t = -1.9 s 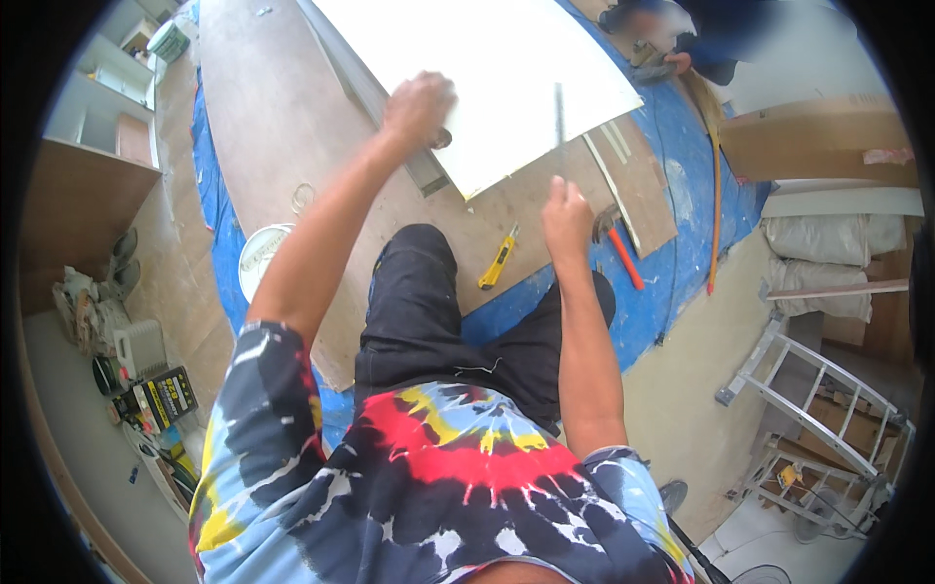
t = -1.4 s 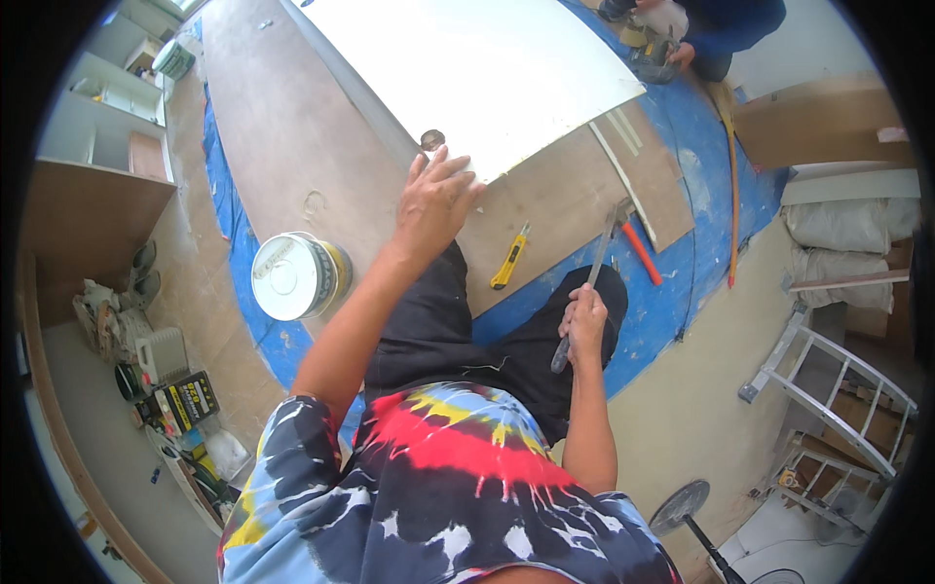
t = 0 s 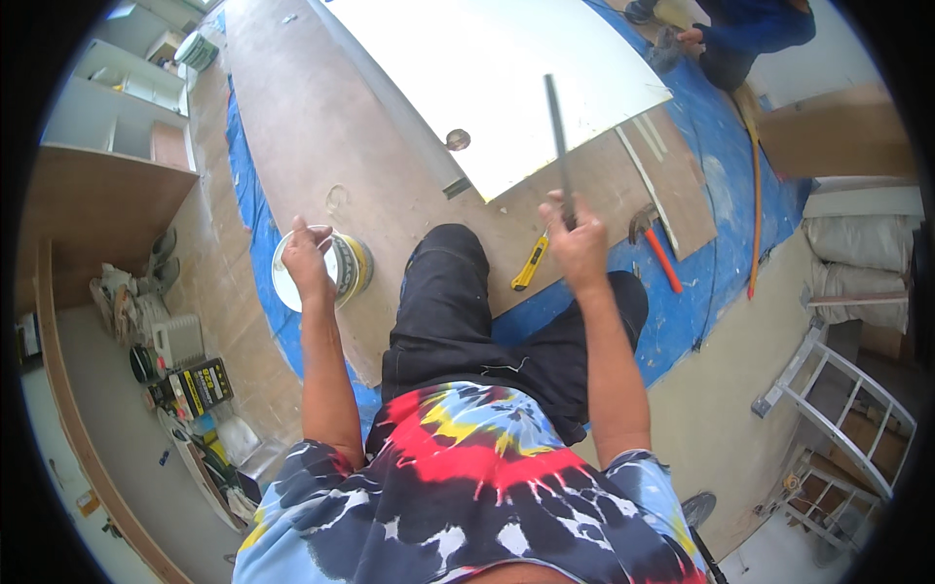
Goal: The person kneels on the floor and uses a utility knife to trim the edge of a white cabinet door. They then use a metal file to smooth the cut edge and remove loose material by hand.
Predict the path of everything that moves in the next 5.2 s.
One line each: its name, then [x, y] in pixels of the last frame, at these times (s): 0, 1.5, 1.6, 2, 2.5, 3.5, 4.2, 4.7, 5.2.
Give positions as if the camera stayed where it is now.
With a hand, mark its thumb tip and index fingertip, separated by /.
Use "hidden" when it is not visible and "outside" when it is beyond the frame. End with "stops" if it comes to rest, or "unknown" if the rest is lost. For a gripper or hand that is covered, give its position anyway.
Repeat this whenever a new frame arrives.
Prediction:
long metal file with dark handle: [561, 158] [525, 259] [523, 261] [561, 188] [549, 237] [605, 145] [629, 145] [632, 132] [605, 182]
left hand: [306, 216]/[319, 225] [484, 148]/[476, 122] [488, 118]/[479, 94] [501, 88]/[484, 61] [500, 90]/[483, 64] [496, 85]/[483, 65] [491, 88]/[472, 65] unknown
right hand: [545, 204]/[555, 202] [531, 283]/[538, 284] [530, 281]/[538, 280] [554, 219]/[565, 215] [565, 240]/[574, 243] [592, 188]/[600, 198] [611, 186]/[616, 193] [623, 165]/[627, 175] [622, 184]/[628, 192]

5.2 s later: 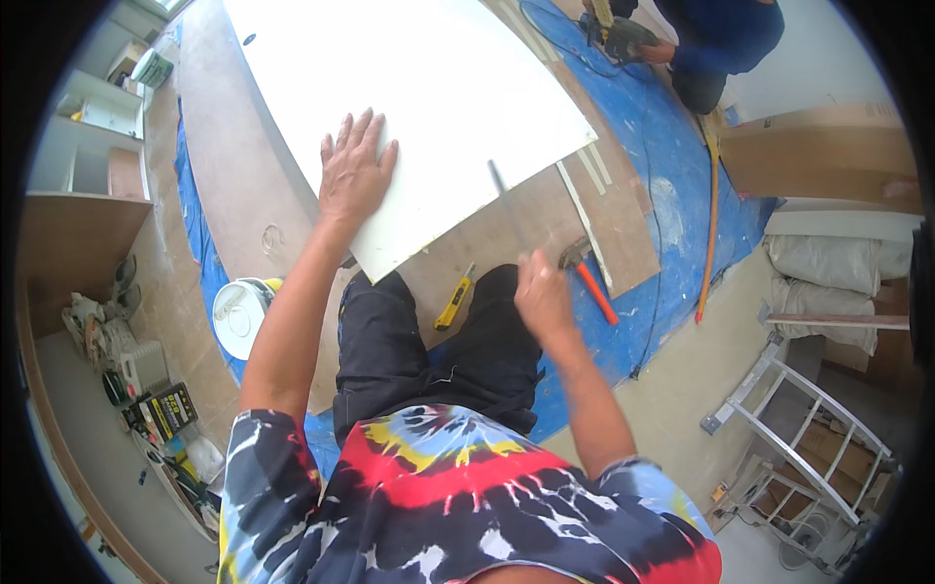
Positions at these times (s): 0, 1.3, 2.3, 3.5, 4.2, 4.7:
long metal file with dark handle: [520, 231] [580, 185] [616, 214] [585, 144] [585, 137] [582, 182]
left hand: [391, 143]/[375, 114] [387, 148]/[373, 118] [500, 196]/[504, 152] [532, 117]/[504, 77] [530, 113]/[510, 78] [528, 110]/[512, 79]
right hand: [537, 233]/[546, 240] [582, 198]/[585, 207] [599, 209]/[594, 226] [580, 182]/[578, 196] [586, 181]/[585, 196] [585, 192]/[585, 205]

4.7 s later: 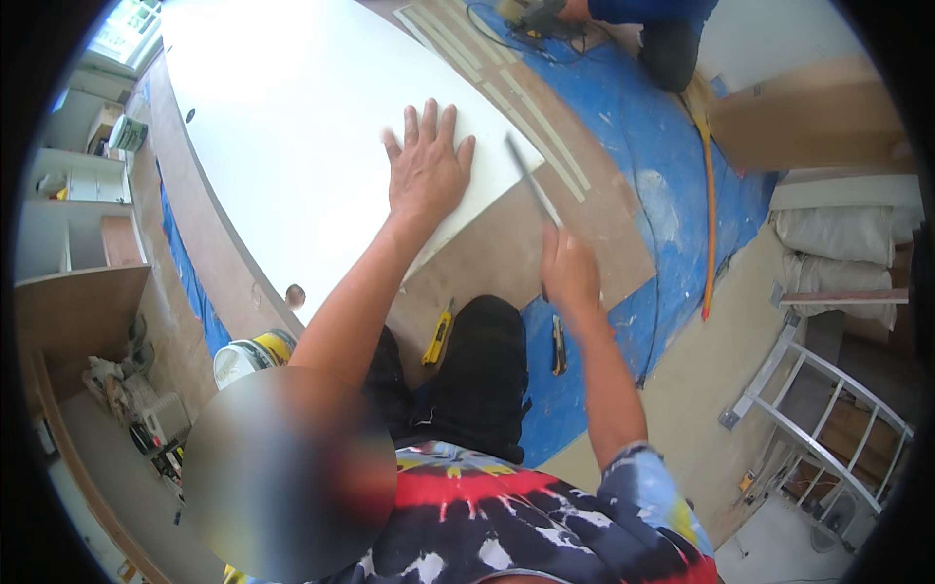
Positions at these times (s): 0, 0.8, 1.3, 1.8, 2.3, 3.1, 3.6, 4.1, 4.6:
long metal file with dark handle: [544, 204] [513, 257] [540, 194] [577, 159] [509, 237] [491, 289] [491, 232] [530, 169] [509, 220]
left hand: [467, 138]/[447, 105] [461, 137]/[447, 108] [460, 137]/[449, 109] [464, 138]/[459, 113] [386, 333]/[374, 288] [378, 199]/[349, 167] stops
right hand: [546, 218]/[552, 229] [532, 248]/[542, 253] [549, 216]/[559, 232] [550, 155]/[547, 161] [478, 211]/[505, 207] [494, 300]/[503, 312] [499, 248]/[512, 257] [515, 218]/[526, 230] [506, 247]/[518, 255]

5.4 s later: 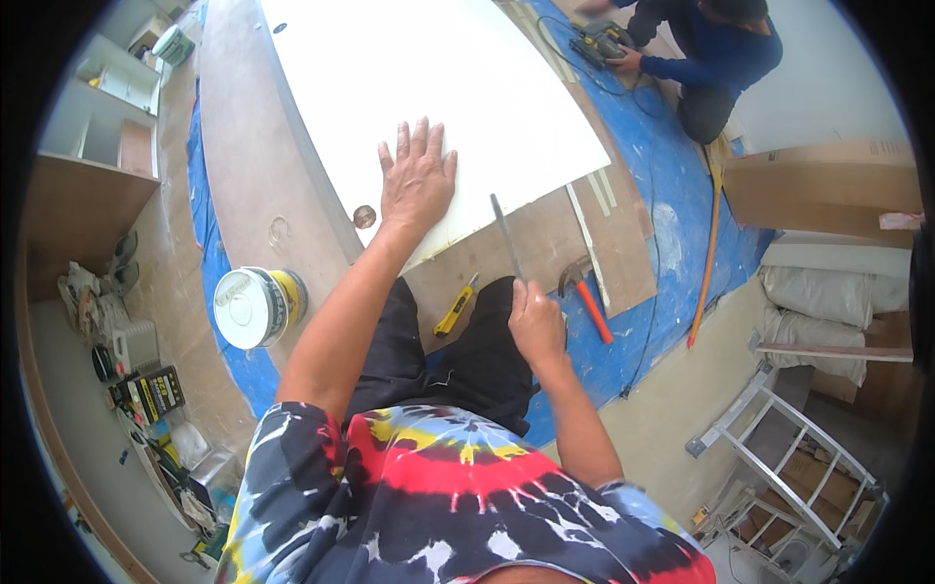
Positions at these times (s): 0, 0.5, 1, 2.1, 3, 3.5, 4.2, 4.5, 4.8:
long metal file with dark handle: [516, 263] [539, 212] [579, 186] [466, 327] [445, 271] [442, 308] [443, 314] [443, 286] [457, 256]
left hand: [451, 153]/[433, 123] [447, 153]/[433, 124] [451, 166]/[441, 136] [408, 291]/[409, 263] [380, 143]/[358, 120] stops
right hand: [527, 259]/[534, 272] [536, 240]/[541, 257] [558, 211]/[557, 228] [461, 334]/[457, 343] [442, 296]/[454, 307] [439, 309]/[452, 316] [445, 312]/[459, 321] [443, 304]/[459, 310] [445, 297]/[460, 306]

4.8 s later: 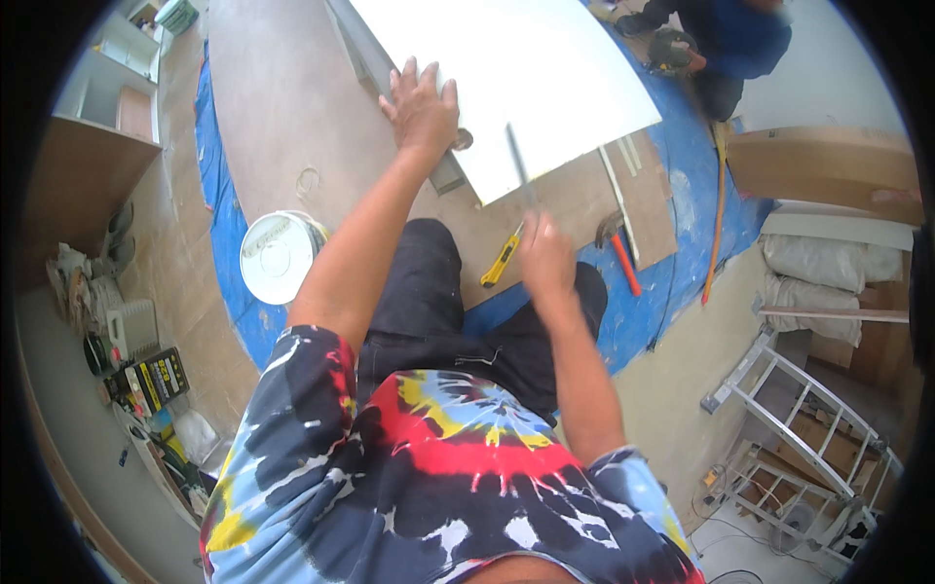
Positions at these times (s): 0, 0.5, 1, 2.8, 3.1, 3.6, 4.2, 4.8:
long metal file with dark handle: [529, 194] [501, 236] [561, 178] [542, 272] stops
right hand: [518, 233]/[529, 244] [516, 240]/[526, 253] [552, 210]/[554, 228] [540, 264]/[527, 278] [542, 265]/[528, 279] stops

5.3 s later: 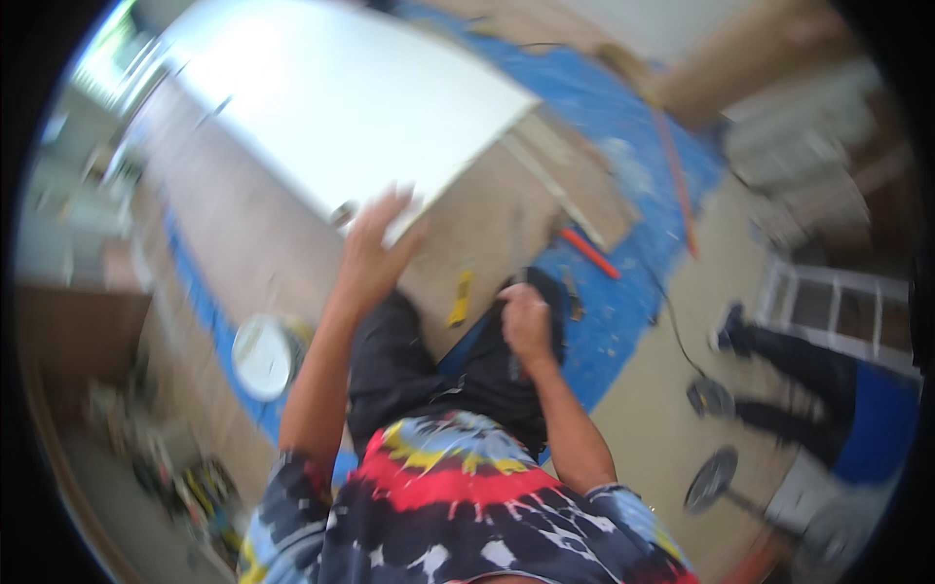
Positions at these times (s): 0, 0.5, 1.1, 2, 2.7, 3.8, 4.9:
long metal file with dark handle: [519, 285] [458, 271] [460, 195] [451, 262] [496, 171] hidden hidden
left hand: [416, 232]/[407, 206] [370, 153]/[342, 136] stops
right hand: [512, 294]/[503, 300] [462, 274]/[475, 283] [466, 234]/[481, 241] [464, 261]/[481, 270] [486, 210]/[498, 227] [560, 331]/[562, 331] [420, 215]/[428, 208]

